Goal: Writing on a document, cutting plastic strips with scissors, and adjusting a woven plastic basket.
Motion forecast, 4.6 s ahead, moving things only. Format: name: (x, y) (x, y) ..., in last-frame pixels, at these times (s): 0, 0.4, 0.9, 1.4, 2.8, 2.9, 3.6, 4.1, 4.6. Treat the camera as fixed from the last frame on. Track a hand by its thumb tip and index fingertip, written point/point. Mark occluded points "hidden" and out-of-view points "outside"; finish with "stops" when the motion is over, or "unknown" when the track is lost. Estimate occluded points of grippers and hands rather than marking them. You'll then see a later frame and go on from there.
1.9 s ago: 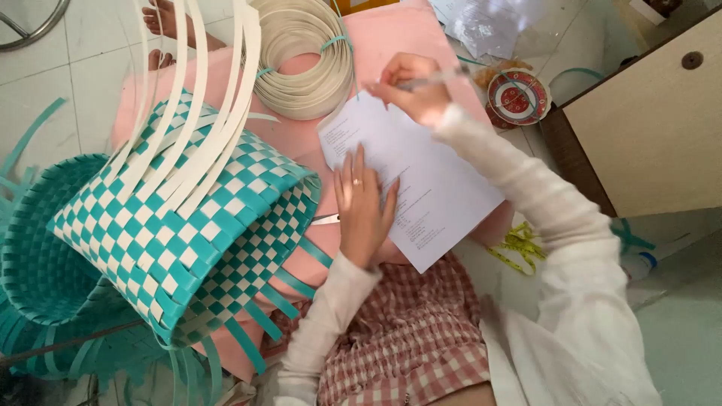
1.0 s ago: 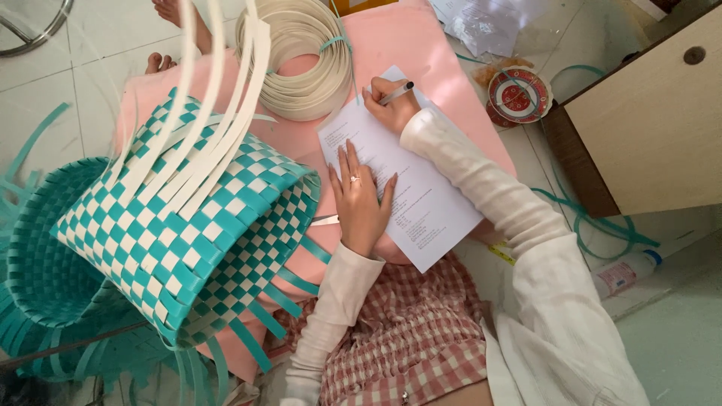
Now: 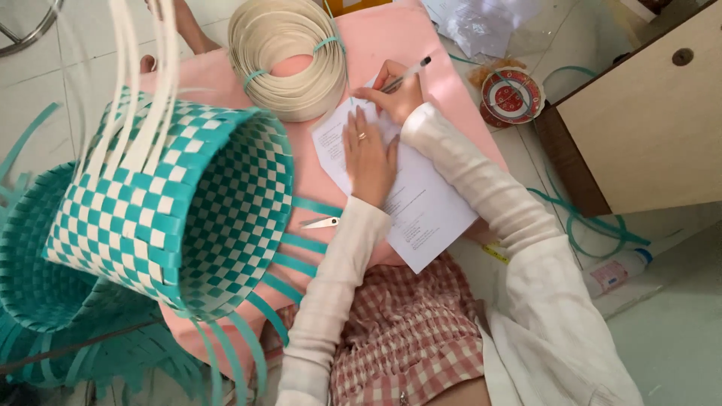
right hand: (357, 94)/(380, 92) (367, 94)/(384, 100) (369, 94)/(384, 100) (368, 92)/(384, 98) (373, 90)/(387, 96) (378, 86)/(393, 92) (375, 88)/(389, 94) (379, 91)/(390, 96) (382, 86)/(394, 92)

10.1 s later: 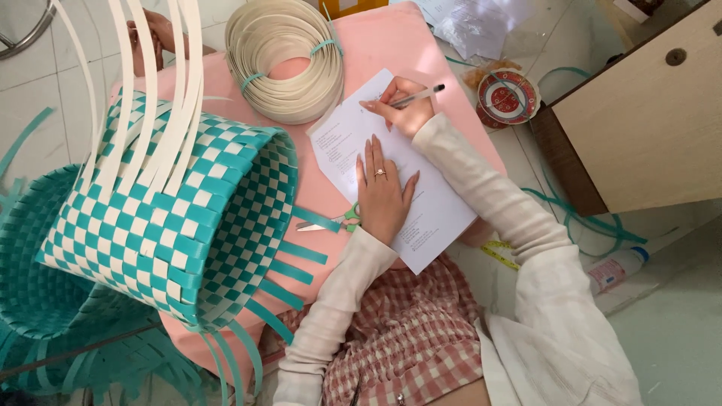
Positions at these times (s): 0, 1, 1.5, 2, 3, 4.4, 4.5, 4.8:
right hand: (369, 107)/(387, 107) (367, 106)/(382, 109) (379, 104)/(390, 113) stops

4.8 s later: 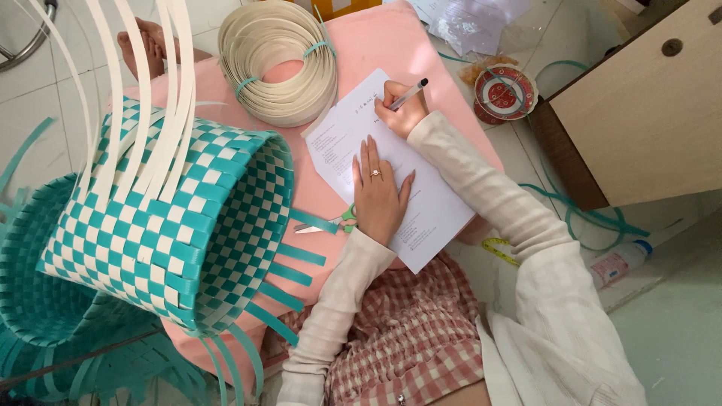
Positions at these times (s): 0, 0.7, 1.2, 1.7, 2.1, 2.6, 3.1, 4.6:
clear pen with black cap: (406, 97) (405, 97) (409, 95) (409, 94) (408, 95) (412, 92) (419, 88) (420, 83)
right hand: (379, 103)/(390, 110) (381, 104)/(391, 109) (384, 101)/(394, 106) (387, 98)/(396, 103) (388, 100)/(398, 105) (392, 96)/(399, 102) (397, 91)/(406, 103) (389, 95)/(404, 103)

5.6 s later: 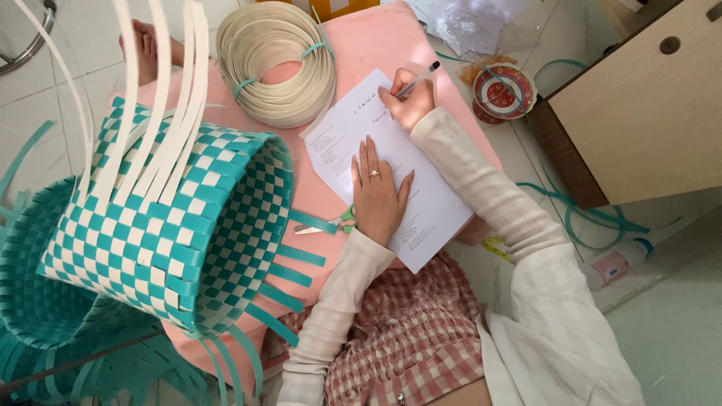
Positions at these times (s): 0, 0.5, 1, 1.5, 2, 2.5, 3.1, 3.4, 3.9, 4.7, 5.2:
clear pen with black cap: (414, 82) (415, 84) (410, 94) (368, 113) (358, 123) (357, 126) (431, 78) (430, 84) (419, 93) (421, 89) (423, 88)
left hand: (411, 172)/(384, 168) (412, 173)/(379, 175) (389, 187)/(361, 188) stops
right hand: (383, 93)/(398, 100) (380, 91)/(397, 101) (369, 96)/(388, 101) (326, 130)/(342, 125) (331, 133)/(344, 138) (336, 131)/(348, 136) (391, 90)/(412, 93) (396, 91)/(412, 99) (391, 96)/(403, 102) (390, 91)/(402, 100) (395, 90)/(405, 100)

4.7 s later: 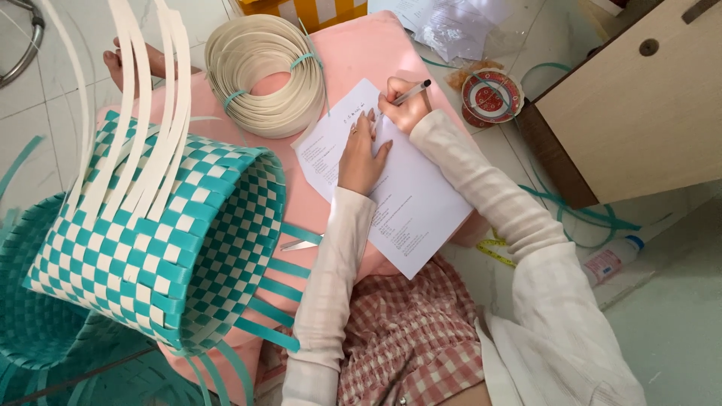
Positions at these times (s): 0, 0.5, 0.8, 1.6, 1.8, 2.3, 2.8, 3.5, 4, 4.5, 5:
clear pen with black cap: (408, 95) (410, 93) (410, 93) (417, 89) (416, 90) (439, 75) (426, 103) (423, 203) (405, 110) (433, 210) (417, 219)
left hand: (393, 145)/(376, 132) (390, 143)/(369, 113) (390, 143)/(369, 114) (389, 146)/(370, 112) (389, 146)/(369, 111) (387, 145)/(371, 113) (418, 243)/(410, 234) (383, 241)/(379, 232) (411, 214)/(397, 222) (382, 253)/(383, 250) (383, 253)/(381, 248)
right hand: (378, 97)/(390, 106) (383, 96)/(393, 106) (383, 94)/(393, 104) (390, 94)/(402, 103) (390, 95)/(402, 104) (400, 84)/(413, 91) (380, 97)/(384, 90) (379, 210)/(392, 225) (367, 127)/(377, 120) (386, 237)/(396, 235) (375, 250)/(380, 244)

